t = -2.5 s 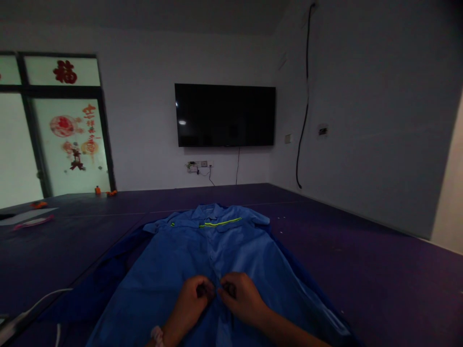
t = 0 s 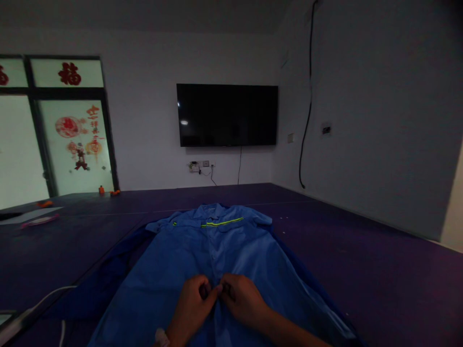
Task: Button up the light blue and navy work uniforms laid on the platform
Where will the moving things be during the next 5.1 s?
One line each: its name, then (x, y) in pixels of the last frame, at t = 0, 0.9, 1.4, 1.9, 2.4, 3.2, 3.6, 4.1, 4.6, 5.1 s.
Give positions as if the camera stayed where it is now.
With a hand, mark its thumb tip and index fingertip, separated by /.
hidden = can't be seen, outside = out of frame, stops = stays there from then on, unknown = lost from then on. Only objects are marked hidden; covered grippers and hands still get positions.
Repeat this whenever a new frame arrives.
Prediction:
left hand: (220, 285)/(212, 298) (211, 287)/(214, 303) stops

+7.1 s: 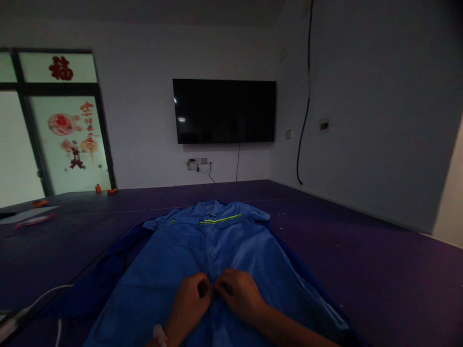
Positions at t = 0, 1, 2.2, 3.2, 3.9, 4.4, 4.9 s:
left hand: (210, 287)/(212, 294) (211, 295)/(210, 296) (210, 291)/(209, 295) outside outside (215, 333)/(209, 325) (216, 306)/(210, 302)
right hand: (220, 288)/(215, 291) (219, 287)/(216, 290) (219, 287)/(210, 286) outside/(231, 342) (228, 339)/(231, 340) (229, 330)/(236, 327) (219, 284)/(231, 294)

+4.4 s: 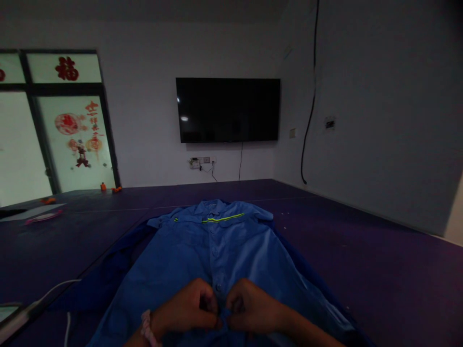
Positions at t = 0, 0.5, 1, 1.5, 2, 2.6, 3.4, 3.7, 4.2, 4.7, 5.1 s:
left hand: (219, 330)/(213, 322) (220, 304)/(214, 300) (215, 321)/(212, 314) (212, 323)/(212, 313) (213, 322)/(213, 313) (214, 312)/(214, 306) (217, 325)/(215, 306) (220, 305)/(215, 300) (217, 300)/(214, 294) (219, 295)/(216, 300) (216, 295)/(216, 291)
right hand: (233, 328)/(240, 325) (222, 282)/(235, 292) (222, 308)/(223, 306) (222, 327)/(220, 312) (228, 311)/(220, 304) (225, 308)/(233, 311) (224, 307)/(235, 306) (223, 297)/(230, 294) (224, 280)/(230, 294) (224, 277)/(236, 296) (223, 281)/(231, 297)

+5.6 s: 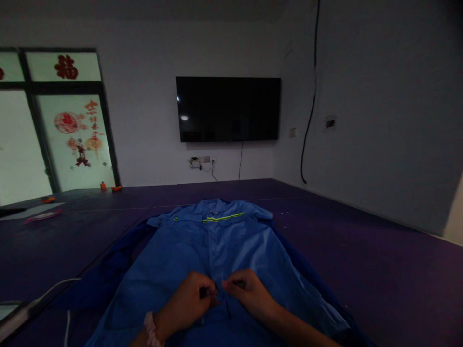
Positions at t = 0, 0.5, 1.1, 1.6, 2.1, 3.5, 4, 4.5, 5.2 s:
left hand: (216, 301)/(215, 302) (215, 298)/(217, 298) (213, 296)/(219, 296) (213, 300)/(219, 301) (212, 301)/(217, 303) (211, 307)/(222, 306) (213, 300)/(222, 299) stops
right hand: (221, 282)/(231, 300) (223, 285)/(229, 297) (224, 296)/(224, 294) (228, 297)/(224, 300) (222, 308)/(223, 306) (222, 308)/(225, 303) (223, 292)/(226, 297) (226, 296)/(224, 292) (224, 304)/(224, 295)

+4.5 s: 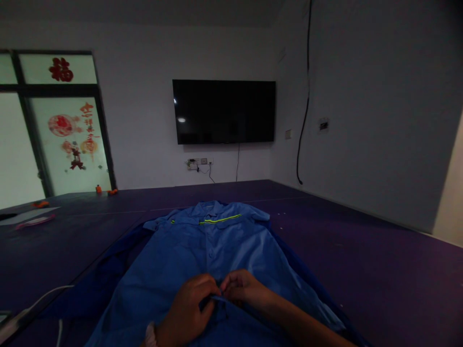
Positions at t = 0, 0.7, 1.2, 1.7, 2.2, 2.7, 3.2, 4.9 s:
light blue work shirt: (213, 267) (213, 267) (213, 267) (213, 267) (213, 267) (212, 261) (213, 246) (457, 180)
left hand: (211, 303)/(222, 302) (208, 304)/(222, 303) (206, 305)/(216, 307) (214, 320)/(220, 297) (204, 300)/(213, 295) (205, 256)/(199, 275) (179, 212)/(178, 212) (288, 29)/(272, 79)
right hand: (223, 299)/(221, 294) (220, 307)/(221, 297) (221, 304)/(215, 299) (224, 299)/(219, 295) (224, 288)/(223, 290) (231, 267)/(229, 272) (240, 207)/(235, 208) unknown

